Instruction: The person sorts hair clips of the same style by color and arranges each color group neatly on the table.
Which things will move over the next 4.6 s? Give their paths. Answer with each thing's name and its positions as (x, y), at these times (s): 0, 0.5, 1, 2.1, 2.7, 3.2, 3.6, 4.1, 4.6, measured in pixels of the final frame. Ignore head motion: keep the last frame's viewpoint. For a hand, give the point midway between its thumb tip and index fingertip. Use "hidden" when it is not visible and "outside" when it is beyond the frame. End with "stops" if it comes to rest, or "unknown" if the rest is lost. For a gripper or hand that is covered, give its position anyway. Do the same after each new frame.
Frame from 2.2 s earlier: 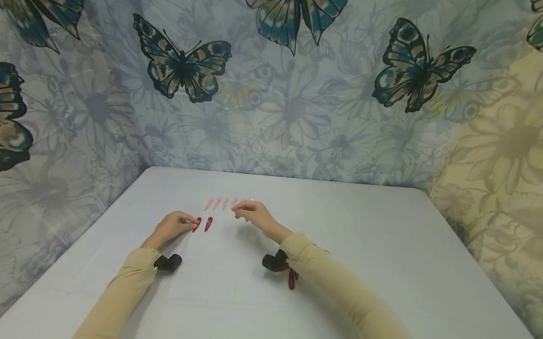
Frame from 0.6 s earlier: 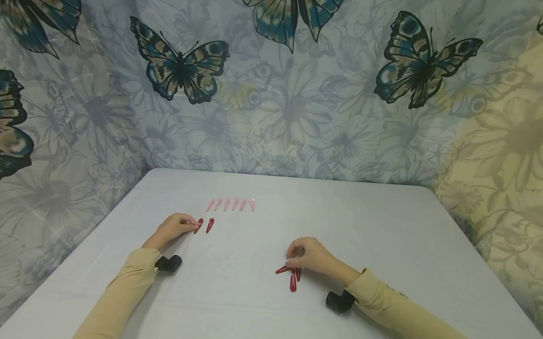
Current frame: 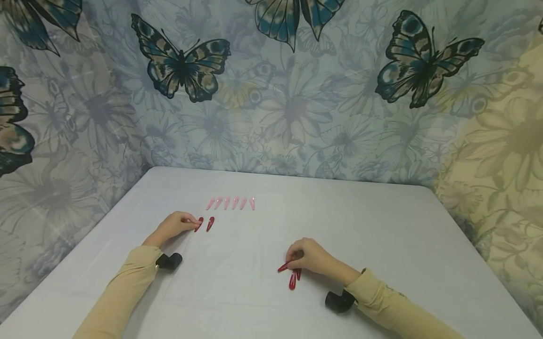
red snap hair clip: (284, 266) (285, 258) (286, 258) (261, 233) (241, 226) (225, 219) (224, 222) stops
right hand: (295, 267) (293, 257) (291, 250) (269, 229) (249, 222) (234, 215) (233, 218) (230, 220) (229, 221)

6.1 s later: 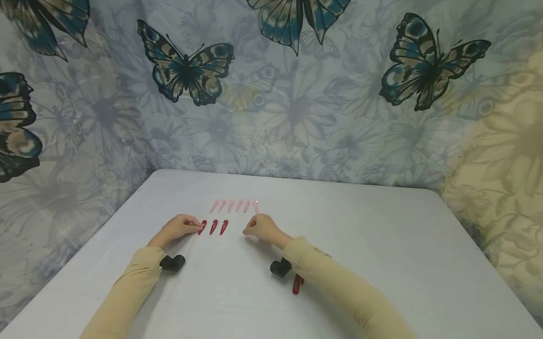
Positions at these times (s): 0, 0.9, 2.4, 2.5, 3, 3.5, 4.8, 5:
red snap hair clip: (296, 284) (296, 284) (294, 275) (296, 275) (296, 279) (293, 275) (240, 227) (236, 226)
right hand: (253, 234) (283, 260) (298, 273) (301, 273) (300, 278) (297, 277) (249, 223) (244, 224)

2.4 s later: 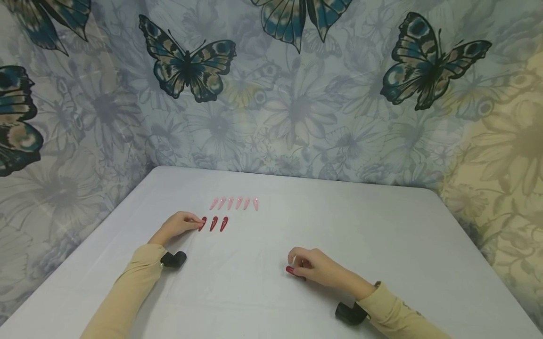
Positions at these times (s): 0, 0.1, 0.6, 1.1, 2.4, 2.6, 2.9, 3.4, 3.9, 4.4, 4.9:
red snap hair clip: (294, 272) (296, 272) (296, 276) (293, 272) (240, 225) (236, 224) stops
right hand: (298, 270) (301, 270) (300, 276) (297, 275) (249, 220) (244, 222) (242, 222) (242, 223) (241, 224) (241, 224) (248, 220)

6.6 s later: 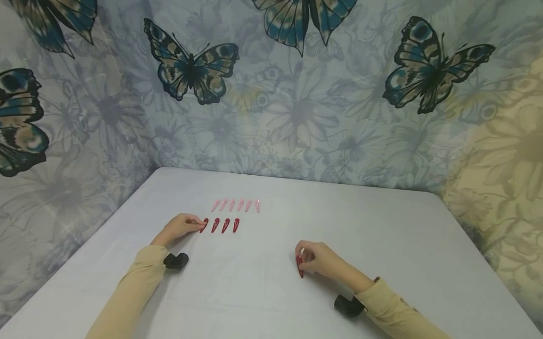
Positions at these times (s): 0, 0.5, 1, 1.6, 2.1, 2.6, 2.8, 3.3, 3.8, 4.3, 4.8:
red snap hair clip: (300, 266) (292, 254) (287, 256) (271, 239) (257, 219) (249, 222) stops
right hand: (306, 264) (299, 248) (293, 252) (278, 235) (264, 216) (258, 219) (256, 220) (255, 223) (254, 223) (256, 224) (272, 227)

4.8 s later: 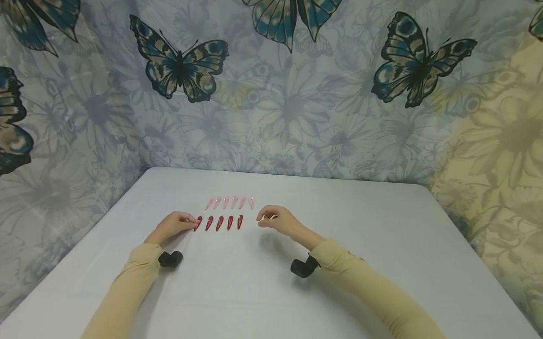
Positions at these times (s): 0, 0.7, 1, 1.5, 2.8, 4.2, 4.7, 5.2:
red snap hair clip: (321, 260) (321, 260) (321, 260) (319, 262) (322, 263) (311, 247) (285, 240) (257, 223)
right hand: (265, 223) (308, 234) (323, 254) (319, 263) (322, 263) (316, 247) (293, 240) (266, 222)

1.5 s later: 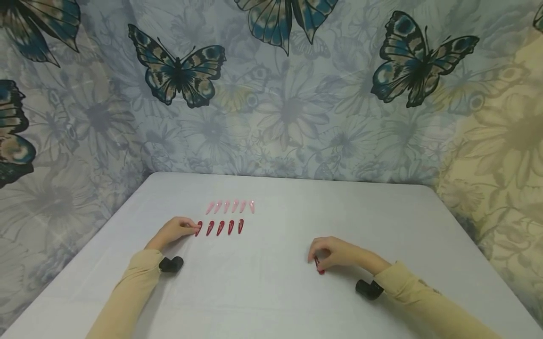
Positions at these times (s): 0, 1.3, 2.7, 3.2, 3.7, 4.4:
red snap hair clip: (319, 266) (322, 267) (310, 251) (284, 244) (257, 227) (251, 226)
right hand: (320, 268) (322, 267) (316, 251) (292, 244) (265, 225) (260, 225)

